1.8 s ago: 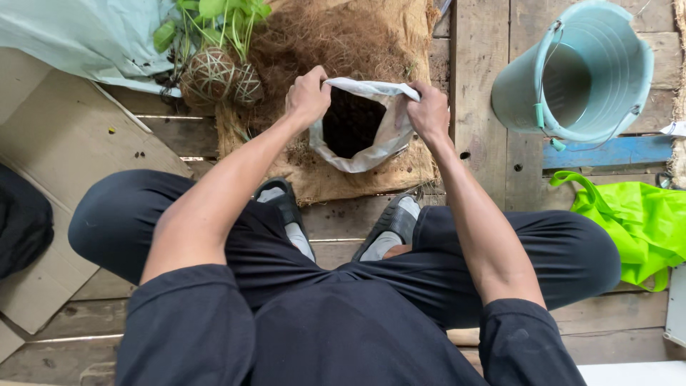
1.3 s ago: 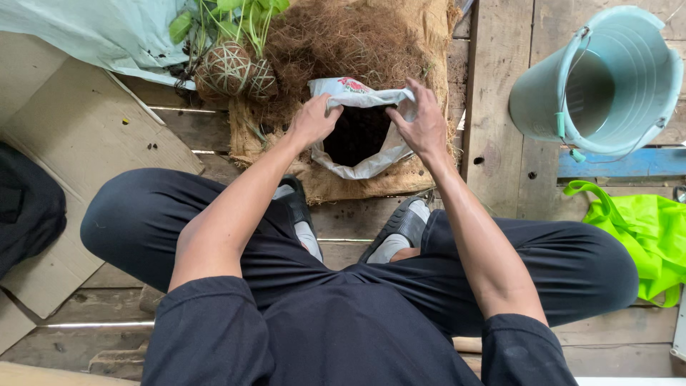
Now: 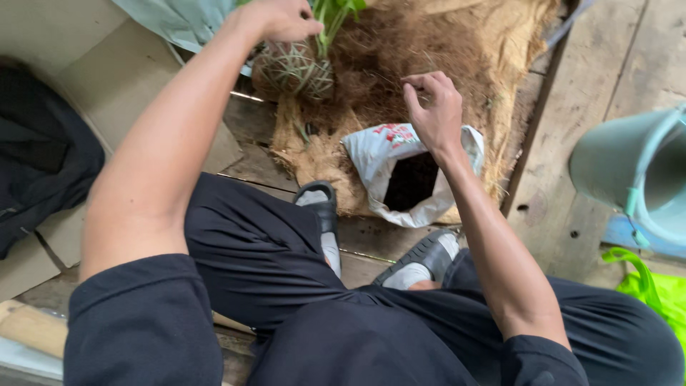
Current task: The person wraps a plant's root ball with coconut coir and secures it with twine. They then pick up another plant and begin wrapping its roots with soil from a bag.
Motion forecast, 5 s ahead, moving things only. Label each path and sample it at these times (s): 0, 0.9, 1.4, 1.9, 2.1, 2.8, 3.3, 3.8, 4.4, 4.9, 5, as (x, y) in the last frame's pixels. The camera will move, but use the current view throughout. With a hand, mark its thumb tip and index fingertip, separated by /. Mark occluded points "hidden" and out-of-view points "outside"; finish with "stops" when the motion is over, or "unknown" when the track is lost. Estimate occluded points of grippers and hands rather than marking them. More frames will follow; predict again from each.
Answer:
white plastic soil bag: (409, 174) (409, 174) (409, 174) (409, 174) (409, 174) (409, 174) (409, 174) (409, 174) (424, 178) (445, 163) (449, 169)
three-leaf plant cutting: hidden (263, 34) outside outside outside outside (540, 28) (500, 100) (448, 140) (471, 114) (474, 120)
left hand: (318, 27)/(310, 22) (270, 60)/(262, 56) (231, 17)/(237, 22) outside outside (517, 73)/(517, 44) (508, 81)/(499, 72) (461, 131)/(456, 127) (418, 169)/(414, 160) (421, 125)/(421, 127) (420, 140)/(419, 139)
right hand: (409, 87)/(408, 82) (269, 41)/(272, 37) (251, 24)/(250, 25) (248, 7)/outside (316, 6)/outside (518, 97)/(511, 82) (497, 100)/(484, 86) (431, 163)/(424, 159) (428, 199)/(437, 190) (502, 184)/(505, 186) (486, 191)/(491, 196)

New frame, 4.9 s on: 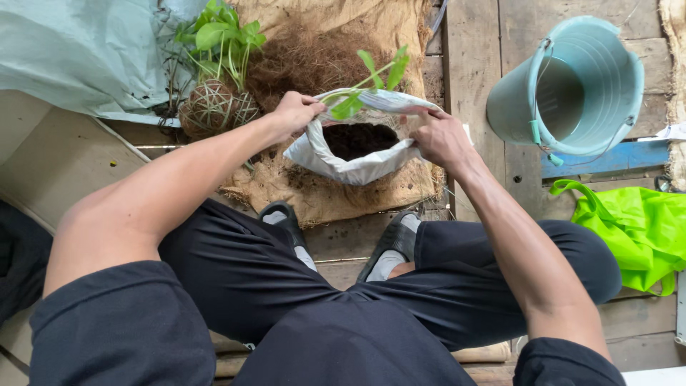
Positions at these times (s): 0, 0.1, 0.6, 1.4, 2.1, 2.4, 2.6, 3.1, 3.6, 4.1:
white plastic soil bag: (359, 139) (364, 143) (373, 158) (372, 158) (375, 159) (367, 160) stops
three-leaf plant cutting: (362, 88) (366, 93) (361, 108) (363, 106) (373, 116) (379, 120) (381, 120) (381, 119) (382, 95) (399, 67)
left hand: (324, 111)/(327, 113) (328, 125)/(330, 125) (330, 142)/(329, 142) (331, 143)/(330, 142) (336, 144)/(334, 141) (340, 148)/(338, 144) (344, 146)/(342, 141) (342, 144)/(340, 140) (343, 128)/(341, 126) (363, 110)/(361, 105)
right hand: (413, 143)/(417, 144) (403, 153)/(410, 156) (325, 165)/(335, 142) (330, 172)/(319, 158) (340, 180)/(332, 166) (341, 153)/(345, 137) (343, 150)/(345, 138) (338, 149)/(341, 139) (338, 151)/(349, 141) (342, 151)/(350, 139)

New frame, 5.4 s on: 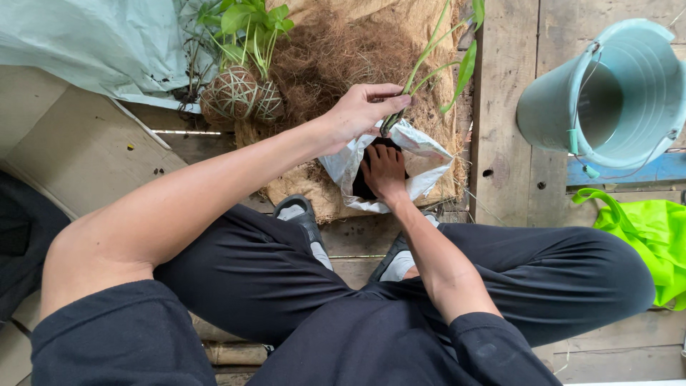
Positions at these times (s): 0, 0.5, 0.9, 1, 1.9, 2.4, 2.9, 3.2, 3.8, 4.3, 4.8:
three-leaf plant cutting: (429, 60) (423, 66) (420, 68) (417, 65) (416, 69) (413, 71) (406, 69) (408, 70) (417, 73) (414, 71) (409, 69)
left hand: (409, 100)/(412, 96) (402, 102)/(400, 96) (397, 105)/(397, 99) (396, 104)/(398, 101) (392, 107)/(392, 100) (388, 107)/(390, 105) (381, 104)/(386, 106) stops
right hand: (362, 163)/(369, 148) (363, 164)/(372, 150) (375, 150)/(382, 148) (385, 138)/(382, 145) (385, 140)/(381, 149) (397, 141)/(379, 140) (404, 142)/(380, 138) (385, 146)/(374, 142) stops

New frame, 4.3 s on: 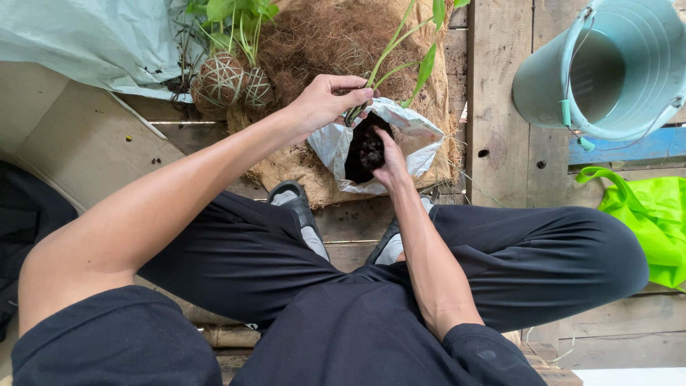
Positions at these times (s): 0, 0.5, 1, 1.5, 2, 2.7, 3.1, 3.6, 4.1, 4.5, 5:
white plastic soil bag: (374, 146) (374, 146) (374, 146) (365, 142) (368, 130) (361, 140) (360, 138) (368, 111) (355, 130) (347, 142) (350, 149)
three-leaf plant cutting: (400, 51) (394, 49) (355, 70) (328, 135) (307, 125) (304, 130) (307, 126) (304, 93) (297, 107) (315, 118) (338, 71)
clump of dark soil: (370, 152) (368, 155) (363, 149) (370, 143) (374, 138) (378, 132) (377, 129) (378, 122) (370, 131) (363, 135) (362, 138)
left hand: (370, 93)/(375, 91) (366, 92)/(373, 91) (347, 126)/(353, 119) (341, 171)/(340, 170) (329, 159)/(337, 156) (328, 160)/(335, 155) (332, 158)/(340, 155) (329, 132)/(337, 126) (323, 145)/(330, 140) (333, 162)/(330, 158) (342, 117)/(342, 108)
right hand: (377, 126)/(367, 124) (377, 130)/(367, 129) (370, 125)/(364, 122) (380, 121)/(369, 119) (387, 118)/(379, 117) (390, 116)/(382, 114) (389, 114)/(382, 110) (390, 109)/(382, 101) (383, 116)/(375, 113) (374, 120)/(359, 122) (371, 122)/(355, 120)

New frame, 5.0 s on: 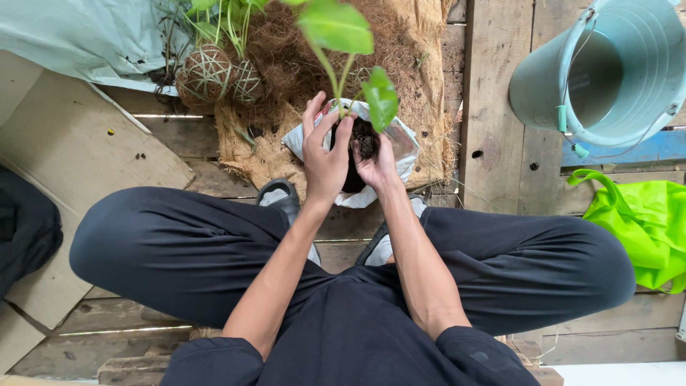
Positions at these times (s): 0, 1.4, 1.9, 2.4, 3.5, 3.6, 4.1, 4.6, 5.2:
left hand: (348, 123)/(348, 113) (341, 119)/(343, 109) (339, 117)/(342, 107) (353, 124)/(359, 117) (357, 128)/(359, 119) stops
right hand: (374, 124)/(359, 122) (355, 136)/(354, 126) (372, 130)/(360, 127) (367, 134)/(358, 128) (372, 123)/(354, 124) (373, 129)/(355, 129) (374, 122)/(355, 124) (358, 142)/(363, 130) (380, 121)/(363, 124)

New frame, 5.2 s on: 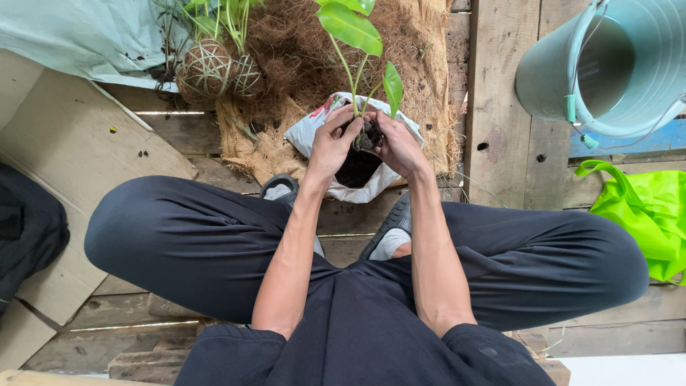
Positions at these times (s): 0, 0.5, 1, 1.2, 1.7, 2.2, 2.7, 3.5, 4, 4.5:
three-leaf plant cutting: (358, 73) (363, 73) (367, 77) (365, 77) (348, 81) (340, 95) (339, 97) (345, 83) (289, 93) (306, 79)
left hand: (360, 123)/(363, 115) (362, 124)/(364, 115) (361, 121)/(358, 103) (332, 104)/(351, 97) (342, 101)/(372, 94) (351, 106)/(378, 99) (347, 110)/(370, 105) (344, 114)/(356, 131) (327, 96)/(346, 123) (331, 93)/(348, 115)
right hand: (382, 113)/(365, 117) (358, 150)/(356, 117) (357, 147)/(353, 126) (354, 152)/(350, 134) (351, 160)/(345, 127) (357, 158)/(360, 130) (351, 155)/(356, 130) (358, 138)/(371, 93) (351, 134)/(366, 103) (354, 136)/(355, 119)

